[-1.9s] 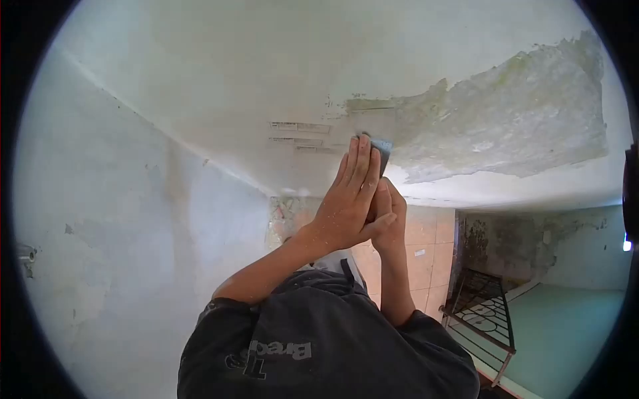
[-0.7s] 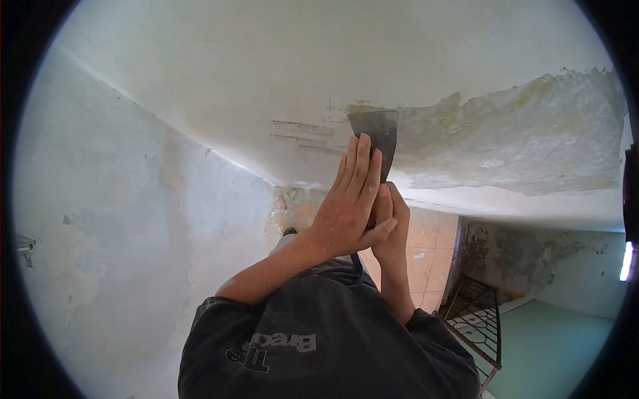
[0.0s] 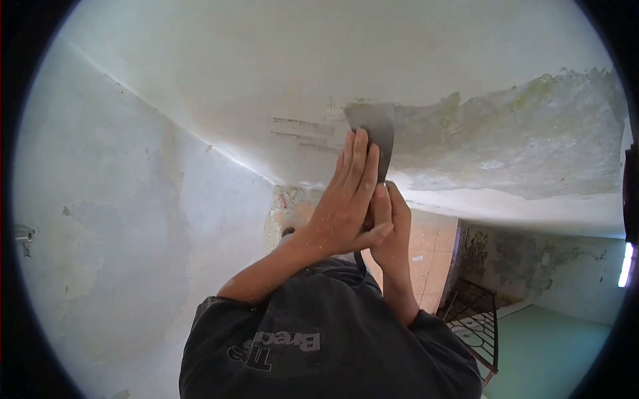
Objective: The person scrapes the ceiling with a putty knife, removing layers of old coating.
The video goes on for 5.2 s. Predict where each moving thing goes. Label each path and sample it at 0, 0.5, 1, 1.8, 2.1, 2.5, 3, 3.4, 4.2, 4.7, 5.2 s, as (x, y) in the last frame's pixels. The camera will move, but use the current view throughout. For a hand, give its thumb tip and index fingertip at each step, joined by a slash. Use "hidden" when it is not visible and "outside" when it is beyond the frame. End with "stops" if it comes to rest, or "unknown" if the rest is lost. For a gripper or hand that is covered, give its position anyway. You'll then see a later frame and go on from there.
putty knife with wooden handle: (383, 154) (382, 154) (381, 160) (385, 157) (382, 161) (375, 151) (375, 166) (378, 166) (384, 166) (382, 161) (380, 158)
left hand: (394, 222)/(373, 144) (393, 226)/(371, 147) (391, 230)/(371, 146) (396, 225)/(378, 139) (390, 223)/(374, 146) (382, 217)/(368, 135) (381, 226)/(366, 151) (382, 222)/(370, 152) (386, 220)/(376, 151) (388, 216)/(373, 149) (391, 213)/(368, 145)
right hand: (381, 188)/(368, 197) (378, 190)/(365, 197) (378, 196)/(362, 202) (376, 188)/(360, 202) (374, 195)/(355, 207) (368, 191)/(345, 201) (367, 199)/(348, 210) (370, 199)/(355, 208) (374, 192)/(362, 205) (375, 192)/(365, 204) (374, 189)/(366, 197)

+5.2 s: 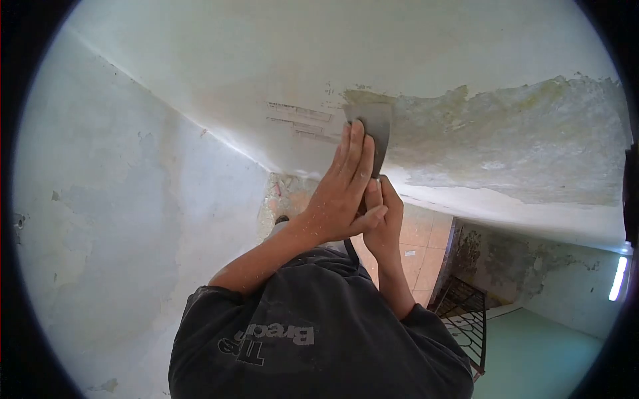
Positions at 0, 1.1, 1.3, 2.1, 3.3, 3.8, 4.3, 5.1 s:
putty knife with wooden handle: (379, 150) (383, 143) (381, 143) (381, 143) (392, 152) (393, 150) (387, 151) (381, 141)
left hand: (387, 208)/(367, 135) (400, 204)/(370, 130) (397, 200)/(368, 130) (400, 204)/(365, 131) (407, 207)/(374, 133) unknown
right hand: (371, 182)/(362, 190) (380, 188)/(373, 174) (381, 190)/(375, 164) (381, 189)/(380, 158) (394, 190)/(394, 157) (393, 193)/(395, 160) (392, 196)/(394, 165) (385, 187)/(389, 158)

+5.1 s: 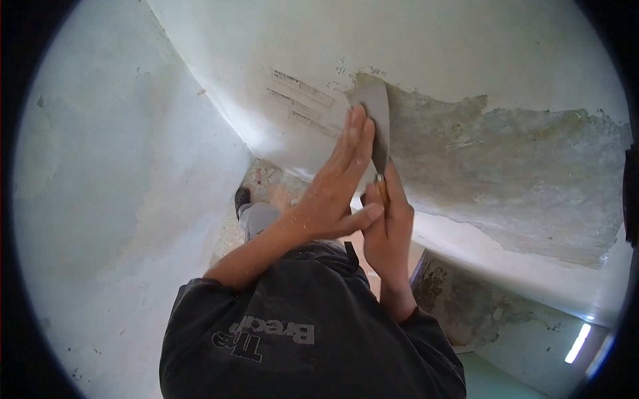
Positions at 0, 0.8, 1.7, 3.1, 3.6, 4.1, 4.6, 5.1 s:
putty knife with wooden handle: (379, 141) (385, 149) (380, 152) (387, 156) (386, 155) (387, 151) (382, 146) (378, 144)

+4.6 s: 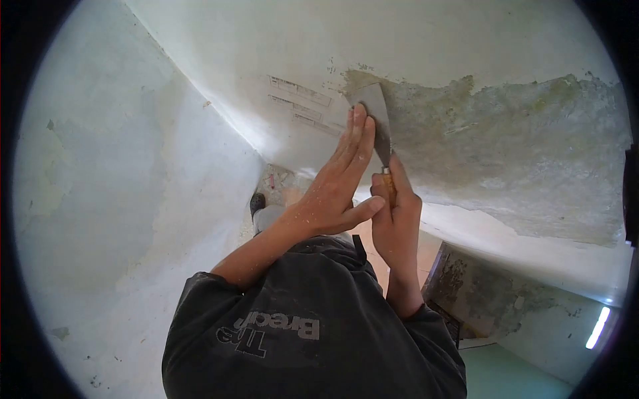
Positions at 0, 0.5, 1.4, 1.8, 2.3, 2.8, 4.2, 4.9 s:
right hand: (378, 182)/(387, 156) (373, 180)/(382, 154) (369, 180)/(381, 151) (370, 190)/(378, 161) (363, 184)/(376, 153) (361, 184)/(373, 154) (374, 187)/(384, 158) (367, 185)/(377, 153)

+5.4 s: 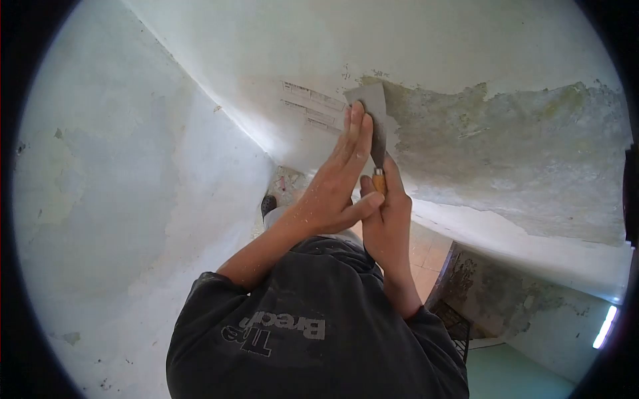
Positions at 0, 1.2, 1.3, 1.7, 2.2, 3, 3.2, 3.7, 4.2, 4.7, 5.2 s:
putty knife with wooden handle: (378, 139) (384, 142) (384, 145) (381, 133) (380, 137) (375, 135) (377, 139) (378, 139) (380, 139) (389, 147) (382, 146)
right hand: (369, 184)/(381, 153) (371, 192)/(383, 159) (376, 198)/(386, 163) (372, 187)/(381, 152) (368, 189)/(381, 152) (359, 186)/(372, 152) (359, 189)/(368, 159) (358, 188)/(369, 155) (362, 186)/(372, 154) stops

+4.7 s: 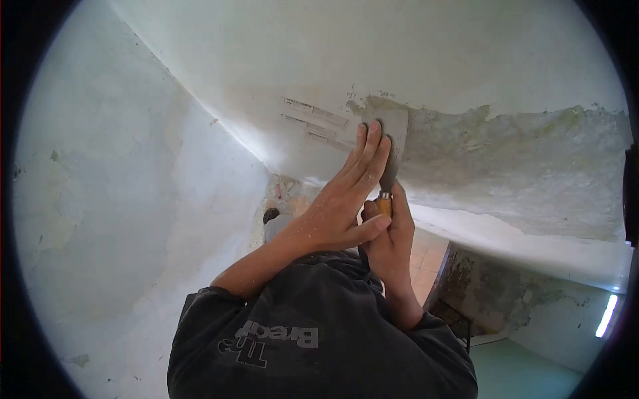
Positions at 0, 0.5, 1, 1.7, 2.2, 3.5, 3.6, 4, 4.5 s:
putty knife with wooden handle: (391, 163) (386, 163) (383, 165) (368, 165) (368, 157) (380, 153) (380, 152) (383, 149) (377, 149)
right hand: (371, 205)/(376, 175) (368, 204)/(377, 171) (361, 209)/(368, 177) (344, 206)/(346, 177) (362, 187)/(356, 165) (379, 192)/(373, 169) (380, 194)/(376, 166) (396, 193)/(382, 167) (389, 187)/(378, 158)

